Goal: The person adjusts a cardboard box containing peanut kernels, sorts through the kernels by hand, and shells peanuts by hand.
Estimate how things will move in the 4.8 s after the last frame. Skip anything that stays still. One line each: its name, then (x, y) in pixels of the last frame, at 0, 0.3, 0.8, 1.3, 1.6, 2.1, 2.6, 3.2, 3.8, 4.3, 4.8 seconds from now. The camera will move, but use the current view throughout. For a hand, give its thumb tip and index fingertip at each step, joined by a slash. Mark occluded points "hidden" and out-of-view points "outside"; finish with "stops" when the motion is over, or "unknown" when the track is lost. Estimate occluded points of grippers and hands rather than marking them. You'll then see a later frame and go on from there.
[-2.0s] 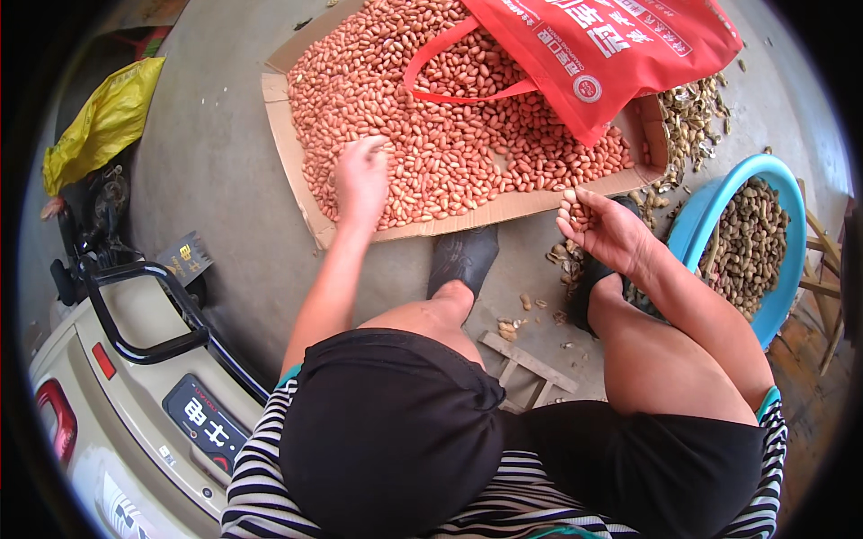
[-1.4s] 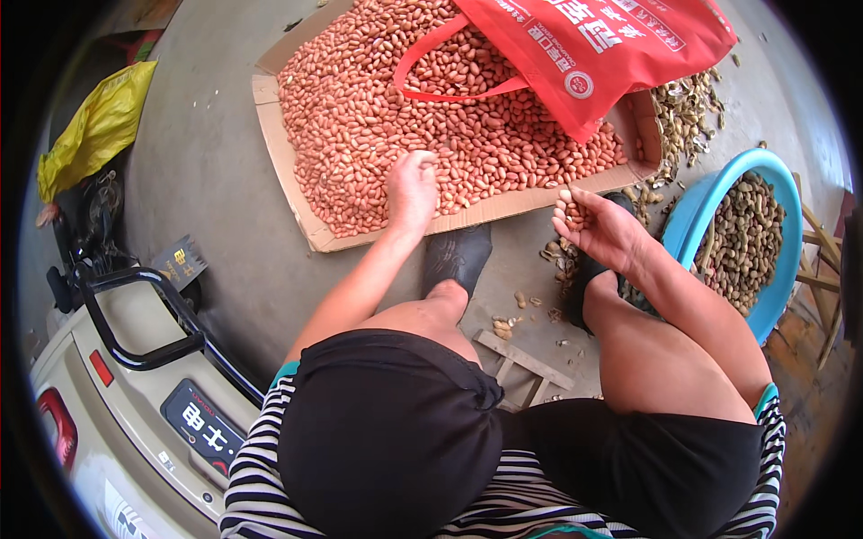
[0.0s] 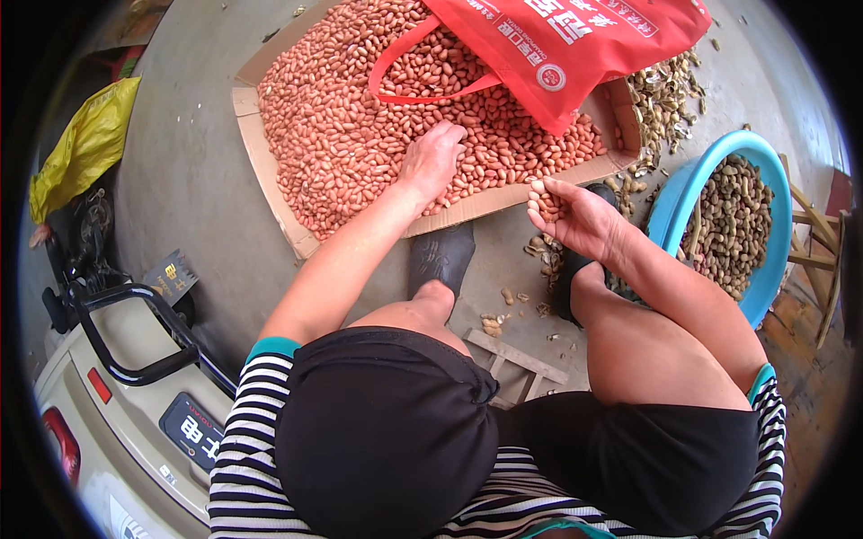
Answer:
left hand: (461, 147)/(462, 137) (457, 151)/(452, 147) (478, 169)/(478, 159) (525, 169)/(528, 135) (439, 162)/(441, 147) (454, 162)/(455, 160) (512, 175)/(515, 168) (486, 198)/(507, 185) (427, 155)/(432, 150) (502, 180)/(502, 172) (448, 188)/(452, 180)

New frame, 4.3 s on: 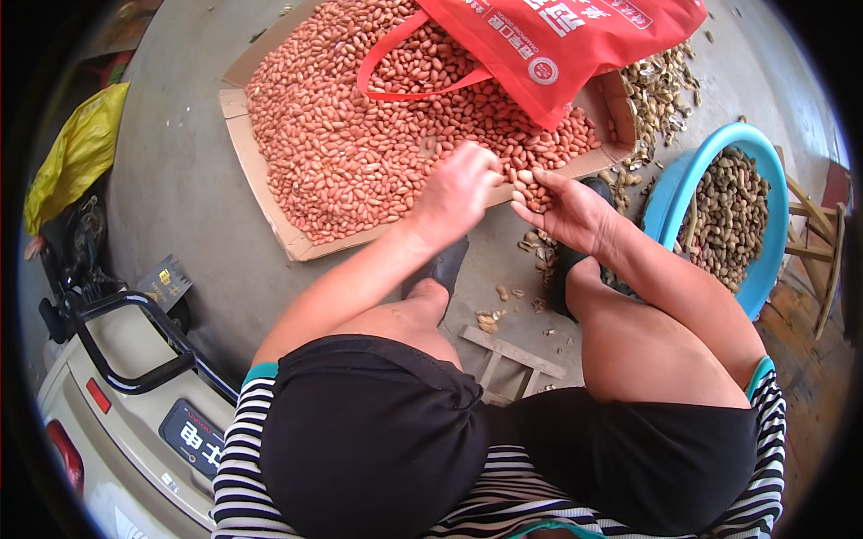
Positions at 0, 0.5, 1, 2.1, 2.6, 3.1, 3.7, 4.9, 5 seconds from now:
handful of peanut kernels: (535, 195) (545, 197) (551, 203) (546, 201) (552, 206) (551, 208) (553, 208) (684, 270) (679, 278)
left hand: (494, 176)/(494, 168) (440, 186)/(444, 177) (380, 160)/(386, 145) (494, 173)/(498, 163) (410, 151)/(413, 147) (445, 157)/(444, 153) (454, 164)/(452, 158) (433, 172)/(436, 164) (433, 172)/(435, 166)
right hand: (538, 170)/(521, 176) (538, 166)/(524, 175) (536, 163)/(543, 187) (542, 166)/(531, 182) (535, 171)/(545, 196) (534, 173)/(543, 198) (538, 171)/(548, 196) (698, 256)/(684, 255) (695, 261)/(680, 262)

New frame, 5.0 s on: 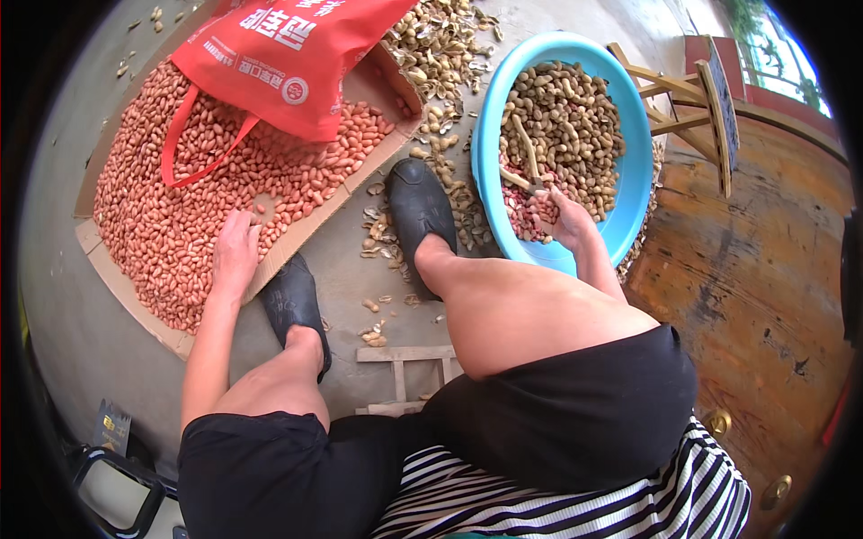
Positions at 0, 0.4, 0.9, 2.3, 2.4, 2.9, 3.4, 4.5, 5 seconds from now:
left hand: (255, 228)/(254, 221) (251, 231)/(249, 227) (251, 234)/(248, 231) (254, 233)/(252, 226) (256, 231)/(254, 220) (274, 224)/(273, 216) (250, 233)/(248, 230) (250, 220)/(254, 214) (281, 198)/(283, 189)
right hand: (553, 186)/(538, 194) (550, 199)/(544, 201) (527, 211)/(529, 197) (558, 189)/(548, 177) (563, 186)/(553, 176) (529, 167)/(520, 160) (519, 146)/(517, 142) (381, 170)/(371, 174) (351, 176)/(333, 175)

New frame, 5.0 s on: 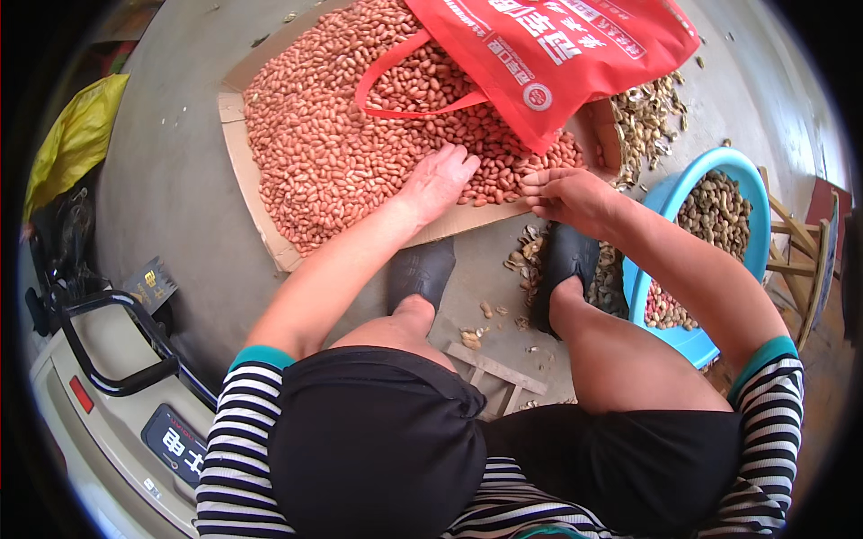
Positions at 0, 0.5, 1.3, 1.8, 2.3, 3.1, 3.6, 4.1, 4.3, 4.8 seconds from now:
left hand: (462, 175)/(467, 168) (410, 155)/(413, 150) (451, 181)/(454, 178) (395, 168)/(395, 165) (422, 181)/(423, 178) (472, 185)/(467, 182) (377, 184)/(369, 180) (495, 214)/(495, 209) (498, 219)/(504, 210) (363, 181)/(363, 173)
right hand: (540, 191)/(524, 182) (560, 169)/(546, 158) (549, 199)/(537, 192) (547, 199)/(534, 194) (542, 205)/(530, 201) (532, 208)/(520, 201) (536, 210)/(524, 205) (520, 201)/(508, 202) (520, 202)/(506, 206) (522, 212)/(509, 223)

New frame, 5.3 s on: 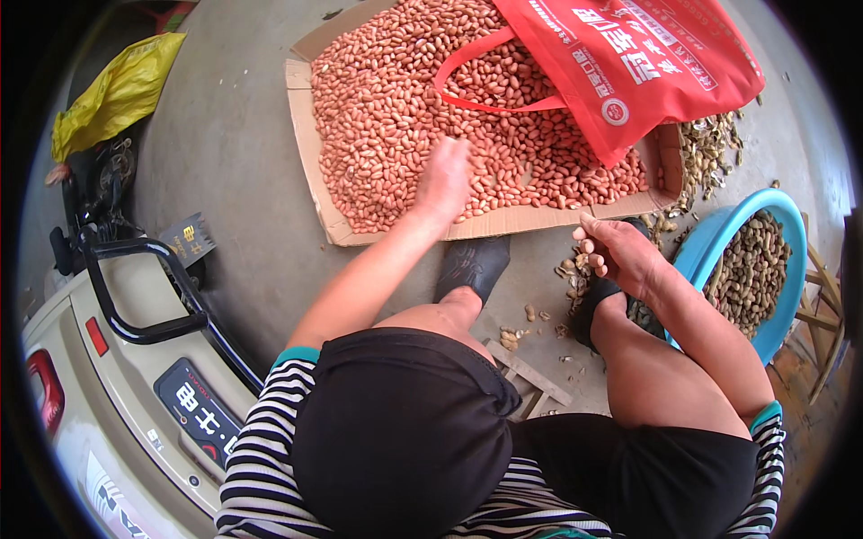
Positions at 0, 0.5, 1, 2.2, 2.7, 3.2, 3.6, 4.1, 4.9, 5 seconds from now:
left hand: (460, 161)/(468, 147) (462, 178)/(464, 174) (486, 149)/(488, 143) (525, 138)/(530, 128) (485, 160)/(484, 153) (494, 109)/(490, 99) (497, 140)/(495, 140) (530, 193)/(533, 190) (468, 165)/(474, 163) (470, 156)/(473, 152)

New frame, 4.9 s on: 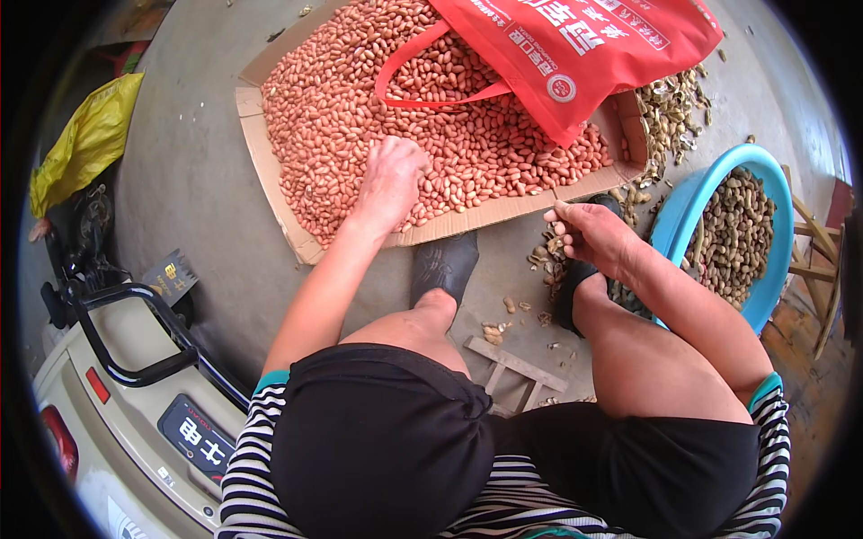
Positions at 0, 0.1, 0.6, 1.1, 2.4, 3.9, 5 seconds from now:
left hand: (419, 168)/(425, 165) (420, 158)/(423, 154) (466, 168)/(470, 162) (468, 165)/(476, 158) (463, 140)/(466, 131) (460, 158)/(462, 154) (548, 210)/(549, 207)
right hand: (560, 205)/(549, 221) (558, 204)/(547, 220) (558, 206)/(549, 221) (555, 206)/(545, 223) (557, 208)/(546, 222) (559, 206)/(548, 222) (556, 195)/(541, 202)

